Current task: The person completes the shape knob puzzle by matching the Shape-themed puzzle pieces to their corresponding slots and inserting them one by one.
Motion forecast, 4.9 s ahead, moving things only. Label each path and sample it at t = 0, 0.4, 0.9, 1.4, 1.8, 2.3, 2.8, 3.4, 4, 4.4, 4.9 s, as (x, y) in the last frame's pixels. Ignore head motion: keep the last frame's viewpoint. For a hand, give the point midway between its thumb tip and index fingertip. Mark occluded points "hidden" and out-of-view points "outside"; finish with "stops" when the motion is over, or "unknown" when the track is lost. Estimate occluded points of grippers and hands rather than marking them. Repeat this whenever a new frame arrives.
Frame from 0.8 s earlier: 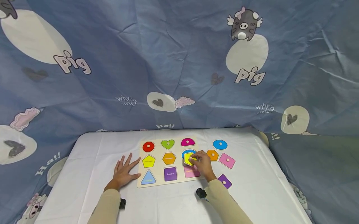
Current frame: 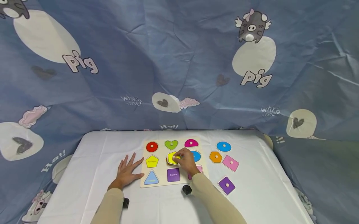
yellow pentagon puzzle piece: (173, 159) (166, 159) (157, 162) (153, 161) stops
right hand: (170, 157) (162, 158) (153, 161) (148, 161) (147, 161) (149, 160) (165, 157) (190, 152) (211, 154) (214, 156) (213, 157)

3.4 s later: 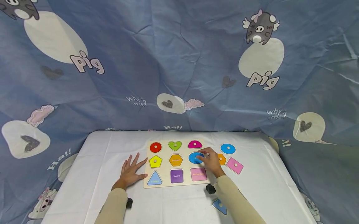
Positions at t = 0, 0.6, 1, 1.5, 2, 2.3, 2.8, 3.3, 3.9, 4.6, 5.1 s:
orange hexagon puzzle piece: (222, 159) (222, 159) (219, 159) (219, 159) (219, 160) (219, 160) (211, 158) (200, 159) (186, 160) (175, 160) (175, 160)
right hand: (194, 154) (215, 156) (218, 158) (217, 159) (217, 159) (217, 159) (209, 158) (198, 158) (183, 159) (173, 159) (172, 159)

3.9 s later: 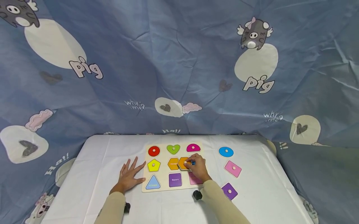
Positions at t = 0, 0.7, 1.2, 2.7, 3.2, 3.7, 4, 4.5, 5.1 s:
orange hexagon puzzle piece: (184, 164) (174, 163) stops
right hand: (181, 163) (171, 163) (170, 163) (192, 157) (214, 152) (223, 151) stops

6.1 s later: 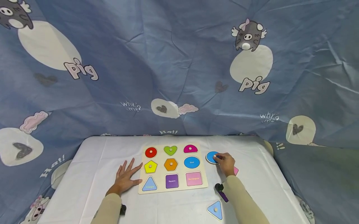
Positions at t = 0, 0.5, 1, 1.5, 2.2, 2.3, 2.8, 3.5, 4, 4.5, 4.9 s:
blue oval puzzle piece: (213, 157) (207, 159) (200, 161) (193, 162) stops
right hand: (211, 156) (205, 158) (197, 159) (190, 161) (188, 161) (188, 161) (188, 161) (192, 161) (208, 165) (215, 176) (215, 192)

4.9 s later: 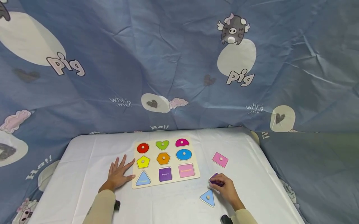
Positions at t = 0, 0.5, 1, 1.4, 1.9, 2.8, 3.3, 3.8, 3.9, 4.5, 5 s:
light blue triangle puzzle piece: (208, 198) (208, 198) (207, 197) (206, 196) (202, 192) (185, 181) (172, 177) (159, 176) (157, 175) (146, 177) (142, 179)
right hand: (206, 182) (204, 195) (204, 198) (203, 197) (199, 193) (182, 182) (168, 178) (155, 176) (153, 176) (143, 176) (138, 179)

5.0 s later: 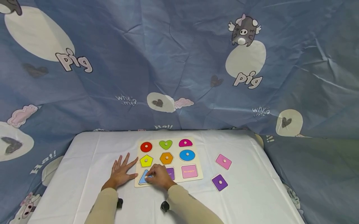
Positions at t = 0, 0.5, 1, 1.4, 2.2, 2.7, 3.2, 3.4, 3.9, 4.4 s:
right hand: (141, 178) (140, 178) (141, 178) (145, 176) (174, 167) (195, 168) (209, 174) (214, 177) (215, 181) (216, 181)

